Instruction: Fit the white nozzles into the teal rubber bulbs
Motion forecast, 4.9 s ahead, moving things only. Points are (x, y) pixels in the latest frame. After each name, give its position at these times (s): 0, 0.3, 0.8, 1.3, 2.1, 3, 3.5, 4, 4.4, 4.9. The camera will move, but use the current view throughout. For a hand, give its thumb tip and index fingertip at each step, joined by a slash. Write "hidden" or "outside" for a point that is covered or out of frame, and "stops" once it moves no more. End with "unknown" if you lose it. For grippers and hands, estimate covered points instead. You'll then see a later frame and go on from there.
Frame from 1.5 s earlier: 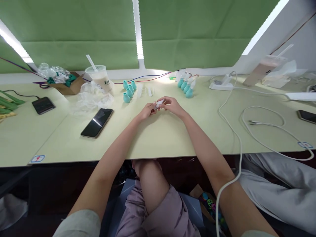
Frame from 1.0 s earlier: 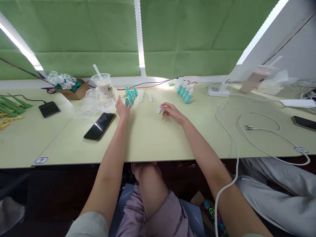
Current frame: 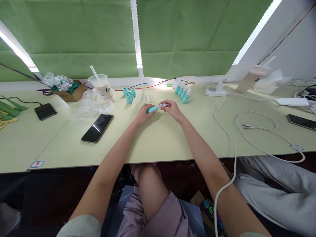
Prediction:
teal rubber bulb: (153, 110) (153, 110) (151, 110) (151, 113) (153, 111) (156, 109) (160, 108) (162, 107) (165, 104) (179, 97)
white nozzle: (162, 105) (163, 106) (161, 108) (159, 110) (161, 108) (153, 101) (160, 99) (162, 98) (165, 94) (182, 89)
left hand: (155, 111)/(155, 108) (157, 111)/(156, 109) (157, 112)/(156, 110) (157, 115)/(155, 114) (157, 113)/(157, 111) (154, 105)/(154, 103) (147, 105)/(147, 101) (128, 104)/(129, 102) (130, 106)/(130, 103) (132, 106)/(133, 104)
right hand: (159, 107)/(160, 105) (159, 108)/(160, 106) (158, 111)/(158, 108) (156, 113)/(156, 111) (158, 110)/(158, 108) (150, 113)/(154, 99) (157, 108)/(158, 109) (158, 108)/(159, 108) (161, 105)/(162, 105) (175, 98)/(178, 96)

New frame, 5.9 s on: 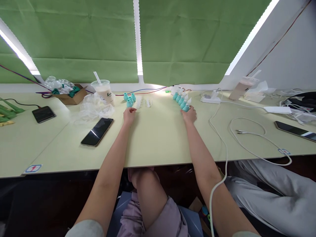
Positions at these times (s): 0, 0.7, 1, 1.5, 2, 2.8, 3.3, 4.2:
white nozzle: hidden hidden (147, 104) (143, 109) (141, 107) (145, 113) (152, 116) (155, 117)
left hand: (134, 112)/(136, 110) (135, 113)/(138, 112) (135, 113)/(138, 112) (144, 110)/(142, 109) (142, 109)/(141, 107) (146, 116)/(144, 114) (152, 118)/(151, 117) (152, 118)/(153, 117)
right hand: (182, 110)/(189, 106) (150, 108)/(148, 103) (148, 105)/(146, 106) (143, 108)/(144, 108) (157, 106)/(156, 105) (149, 107)/(148, 107) (153, 113)/(152, 115) (154, 117)/(156, 117)

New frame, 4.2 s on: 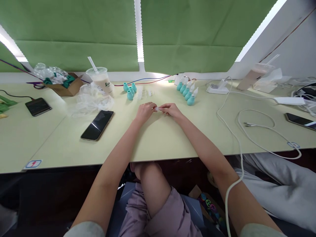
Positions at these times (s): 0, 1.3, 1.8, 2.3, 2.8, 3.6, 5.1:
white nozzle: (157, 109) (159, 105) (166, 101) (165, 103) (163, 103) (162, 105) (161, 110)
translucent nozzle cap: hidden (140, 94) (140, 94) (140, 94) (141, 95) (156, 109) (159, 110)
left hand: (155, 110)/(156, 109) (158, 106)/(158, 106) (149, 109)/(150, 105) (141, 99)/(141, 94) (142, 100)/(143, 96) (157, 109)/(156, 110) (158, 112)/(158, 114)
right hand: (157, 109)/(159, 109) (159, 105)/(157, 102) (168, 97)/(165, 100) (163, 99)/(161, 101) (162, 100)/(159, 102) (160, 102)/(159, 103) (160, 110)/(161, 110)

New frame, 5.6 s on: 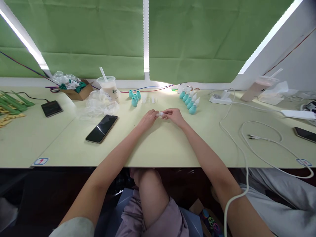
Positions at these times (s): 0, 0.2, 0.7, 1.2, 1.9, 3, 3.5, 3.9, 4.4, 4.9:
white nozzle: (162, 114) (162, 114) (162, 115) (162, 117) (160, 116) (146, 106) (156, 114) stops
left hand: (157, 116)/(160, 114) (157, 115)/(159, 114) (158, 117)/(160, 116) (158, 118)/(161, 118) (156, 119)/(157, 116) (143, 107)/(144, 107) (156, 114)/(157, 114) (157, 114)/(158, 115) stops
right hand: (160, 115)/(161, 114) (162, 114)/(160, 112) (164, 116)/(160, 115) (163, 117)/(160, 117) (161, 114)/(161, 115) (151, 100)/(150, 101) (160, 112)/(158, 113) (159, 113)/(157, 113) stops

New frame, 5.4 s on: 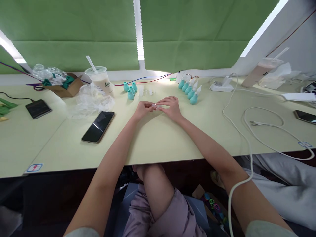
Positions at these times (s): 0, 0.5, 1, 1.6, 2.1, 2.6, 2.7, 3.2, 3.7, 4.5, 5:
white nozzle: (155, 106) (157, 106) (158, 106) (158, 106) (158, 106) (157, 107) (158, 104) (160, 105) (162, 98) (162, 103) (162, 107)
teal rubber bulb: (130, 95) (130, 95) (130, 95) (130, 95) (130, 95) (130, 95) (130, 95) (129, 96) (128, 93) (151, 109) (150, 110)
left hand: (159, 106)/(158, 106) (160, 106)/(158, 106) (160, 107)/(159, 106) (160, 105)/(159, 106) (159, 104)/(160, 106) (156, 105)/(157, 108) (156, 105)/(157, 104) (131, 99)/(126, 94) (133, 95)/(126, 94) (153, 112)/(155, 106) (153, 112)/(153, 109)
right hand: (157, 106)/(155, 105) (159, 107)/(155, 104) (158, 108)/(156, 103) (159, 106)/(155, 103) (159, 105)/(157, 103) (157, 106)/(155, 105) (157, 106)/(155, 102) (159, 104)/(158, 104) (164, 98)/(160, 97) (160, 104)/(159, 102) (158, 111)/(157, 107)

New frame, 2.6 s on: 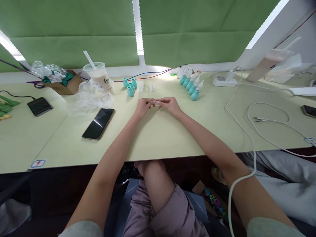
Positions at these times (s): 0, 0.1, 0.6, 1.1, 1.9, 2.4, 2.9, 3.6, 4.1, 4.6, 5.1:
white nozzle: (157, 103) (158, 101) (160, 101) (162, 94) (162, 100) (162, 104) (160, 107) (160, 108) (157, 95) (152, 91) (166, 88)
teal rubber bulb: (130, 92) (130, 92) (129, 92) (127, 89) (151, 105) (151, 106) (150, 109) (152, 109) (150, 100) (153, 103) (166, 99)
left hand: (156, 101)/(157, 105) (156, 101)/(157, 100) (131, 95)/(125, 90) (132, 91)/(125, 90) (153, 108)/(154, 102) (153, 108)/(153, 105) (155, 111)/(154, 108) (156, 111)/(154, 109) (152, 101)/(153, 100) (154, 101)/(153, 101) (127, 92)/(127, 93)
right hand: (156, 102)/(155, 101) (157, 103)/(155, 99) (159, 100)/(158, 100) (163, 94)/(160, 93) (160, 100)/(159, 98) (158, 107)/(157, 104) (157, 110)/(155, 107) (156, 110)/(155, 107) (160, 101)/(169, 80) (150, 106)/(148, 98) (163, 98)/(163, 98)

